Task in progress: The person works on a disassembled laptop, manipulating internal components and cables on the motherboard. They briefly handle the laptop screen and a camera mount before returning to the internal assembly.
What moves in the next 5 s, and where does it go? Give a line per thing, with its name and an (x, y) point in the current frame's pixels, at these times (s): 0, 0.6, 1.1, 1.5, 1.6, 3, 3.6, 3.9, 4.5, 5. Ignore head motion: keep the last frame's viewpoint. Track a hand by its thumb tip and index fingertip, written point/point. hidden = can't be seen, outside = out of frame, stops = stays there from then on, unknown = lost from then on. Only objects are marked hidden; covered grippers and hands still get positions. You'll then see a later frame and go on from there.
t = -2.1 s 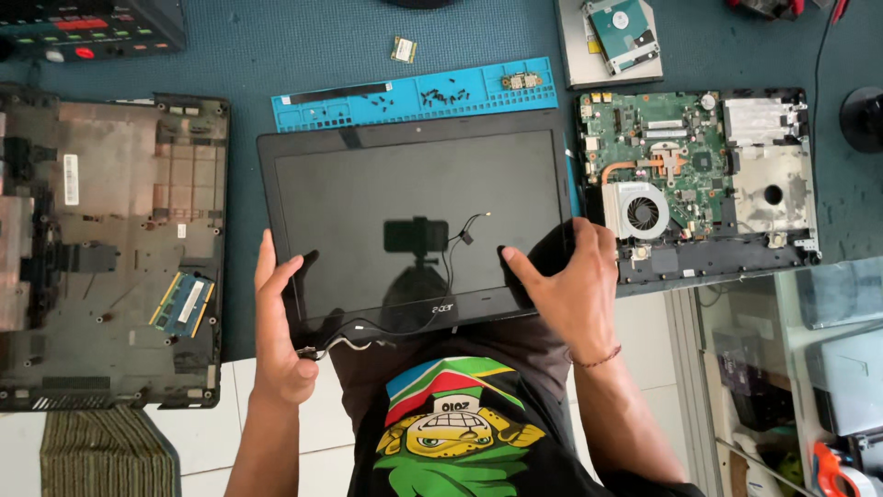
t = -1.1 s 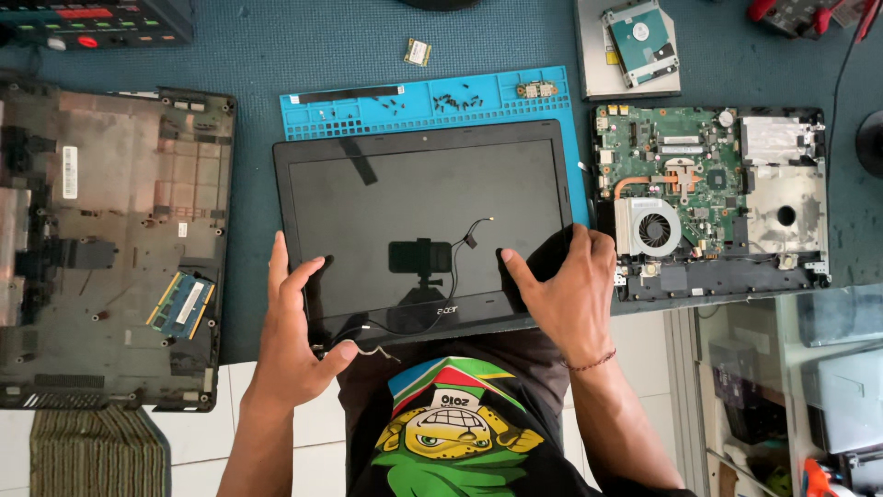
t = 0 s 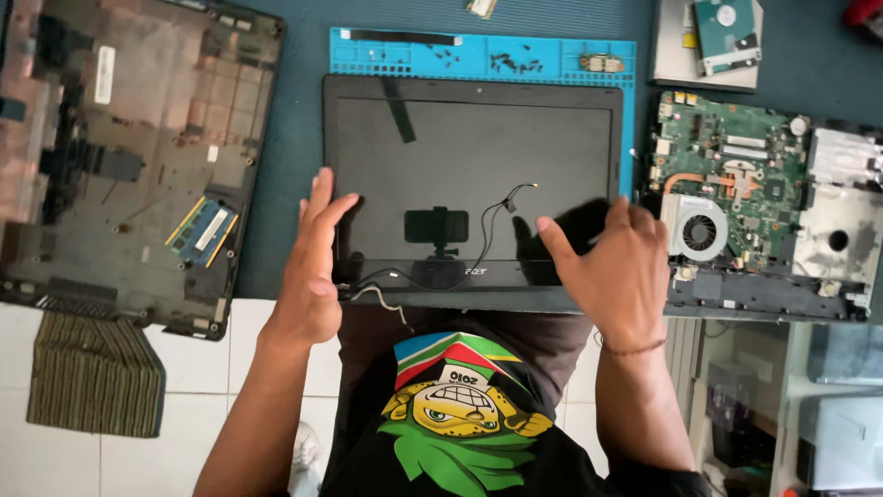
left hand: (316, 297)/(355, 195) (324, 311)/(378, 255) (362, 306)/(385, 272) (400, 279)/(392, 279) (405, 278)/(396, 279) (445, 301)/(447, 260) (451, 293)/(451, 270) (482, 298)/(483, 252) (482, 301)/(480, 283) (538, 276)/(532, 268)
right hand: (538, 224)/(623, 205) (373, 303)/(378, 277) (384, 298)/(394, 291) (394, 313)/(405, 304) (396, 315)/(407, 305) (484, 302)/(488, 265) (468, 301)/(477, 269) (493, 282)/(507, 248) (505, 290)/(522, 265) (657, 257)/(666, 250)

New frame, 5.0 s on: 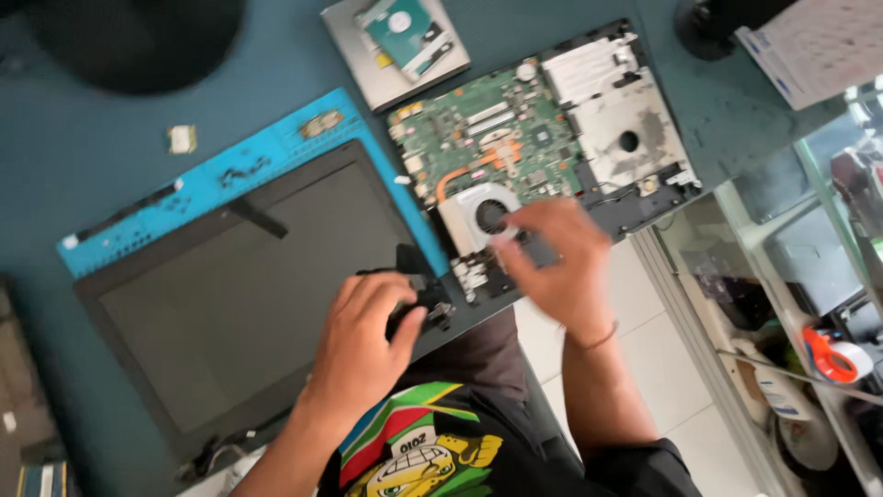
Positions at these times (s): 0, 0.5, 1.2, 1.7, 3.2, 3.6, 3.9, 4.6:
laptop chassis with green motherboard and fan: (541, 156) (491, 169) (485, 166) (480, 174) (493, 183) (500, 184) (501, 183) (491, 184)
left hand: (420, 308)/(412, 303) (426, 330)/(374, 250) (390, 342)/(357, 294) (369, 320)/(343, 283) (350, 274)/(331, 295) (357, 277)/(337, 301) stops
right hand: (492, 239)/(503, 225) (615, 145)/(683, 102) (619, 128)/(681, 94) (635, 132)/(682, 94) (667, 148)/(677, 110) (633, 178)/(679, 98) (641, 166)/(683, 87) (627, 160)/(656, 104)

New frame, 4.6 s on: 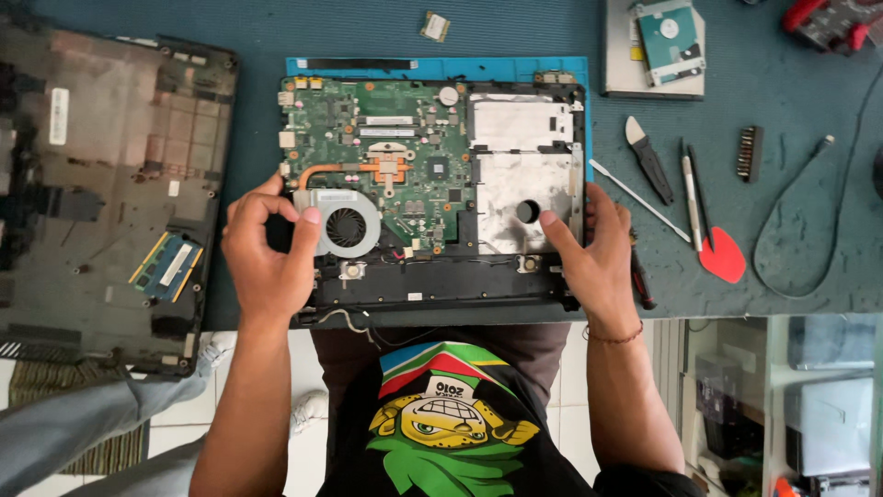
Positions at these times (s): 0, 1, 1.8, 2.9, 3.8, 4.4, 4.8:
laptop chassis with green motherboard and fan: (433, 191) (433, 190) (432, 188) (451, 189) (457, 188) (448, 186) (447, 186)
left hand: (313, 212)/(292, 223) (281, 213)/(291, 224) (279, 219)/(292, 231) (575, 305)/(583, 271) (592, 295)/(588, 264) (596, 267)/(587, 263) (588, 270)/(583, 270)
right hand: (542, 220)/(590, 192) (541, 219)/(594, 192) (539, 220)/(592, 194) (603, 281)/(601, 267) (612, 276)/(601, 250) (583, 236)/(591, 224) (586, 237)/(593, 229)

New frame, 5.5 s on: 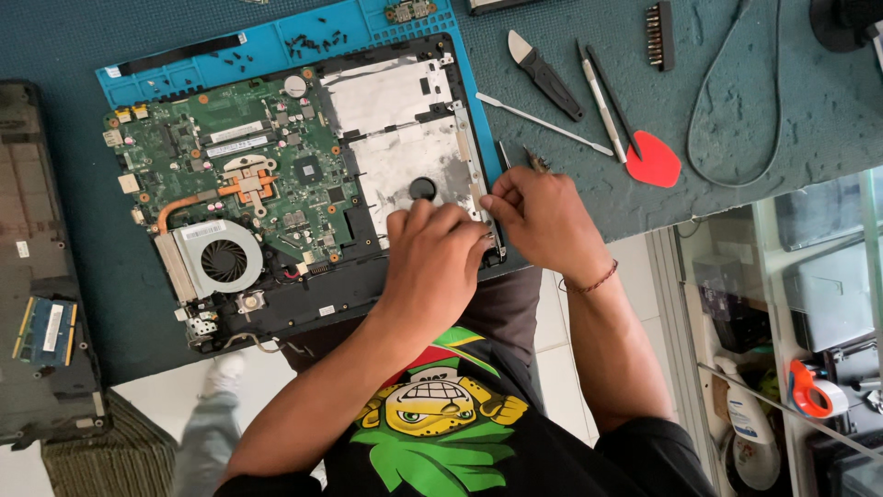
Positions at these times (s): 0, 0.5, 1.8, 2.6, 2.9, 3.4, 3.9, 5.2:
left hand: (491, 241)/(484, 237) (472, 284)/(454, 255) (478, 233)/(467, 247) (478, 278)/(471, 240) (472, 263)/(471, 234) (469, 257)/(468, 234) (466, 254)/(470, 240) (475, 254)/(469, 244)
right hand: (490, 203)/(498, 202) (501, 221)/(501, 210) (495, 236)/(499, 233) (495, 240)/(485, 233) (489, 239)/(489, 237) (493, 238)/(490, 228) (495, 241)/(496, 204) (499, 232)/(497, 220)

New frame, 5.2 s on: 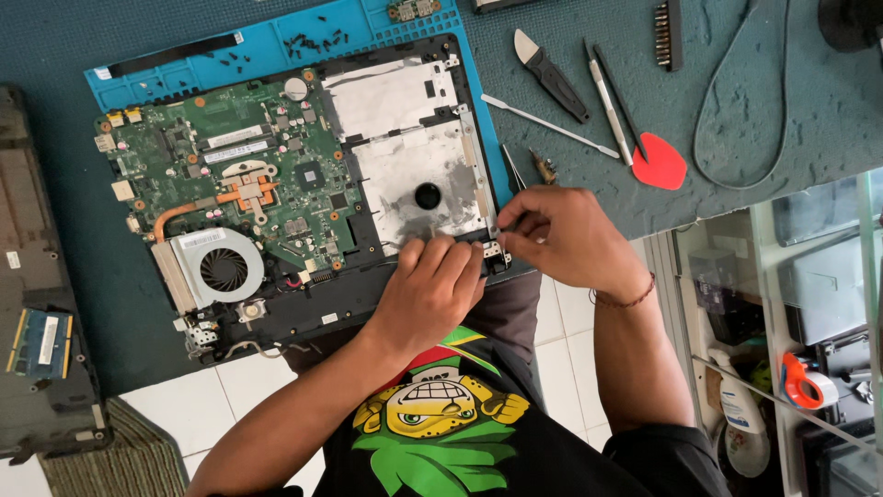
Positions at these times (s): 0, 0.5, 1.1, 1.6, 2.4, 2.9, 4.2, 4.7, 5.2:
left hand: (483, 263)/(476, 252) (487, 274)/(483, 251) (488, 270)/(483, 252) (480, 287)/(471, 267) (115, 409)/(118, 383) (183, 378)/(144, 345) (159, 379)/(128, 352) (146, 377)/(142, 353) (158, 363)/(154, 355)
right hand: (506, 239)/(504, 226) (499, 245)/(505, 215) (509, 229)/(503, 214) (505, 235)/(512, 230) (225, 361)/(207, 349) (194, 374)/(181, 353) (175, 364)/(170, 360) (164, 359)/(168, 359) (177, 353)/(186, 358)

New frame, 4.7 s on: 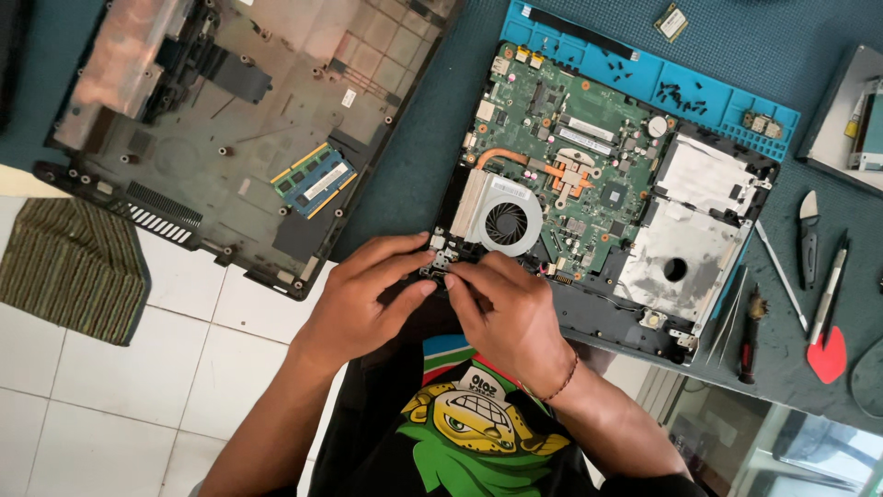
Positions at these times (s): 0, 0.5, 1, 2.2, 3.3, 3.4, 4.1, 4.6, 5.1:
left hand: (432, 279)/(436, 255) (437, 271)/(436, 262) (441, 263)/(435, 257) (442, 290)/(436, 257) (450, 295)/(429, 274) (451, 293)/(427, 273) (406, 267)/(420, 248) (415, 288)/(422, 250) (416, 282)/(418, 258)
right hand: (450, 272)/(448, 273) (451, 271)/(455, 280) (454, 263)/(457, 277) (537, 236)/(555, 218) (517, 91)/(533, 47) (518, 89)/(535, 45) (533, 61)/(534, 56) stops

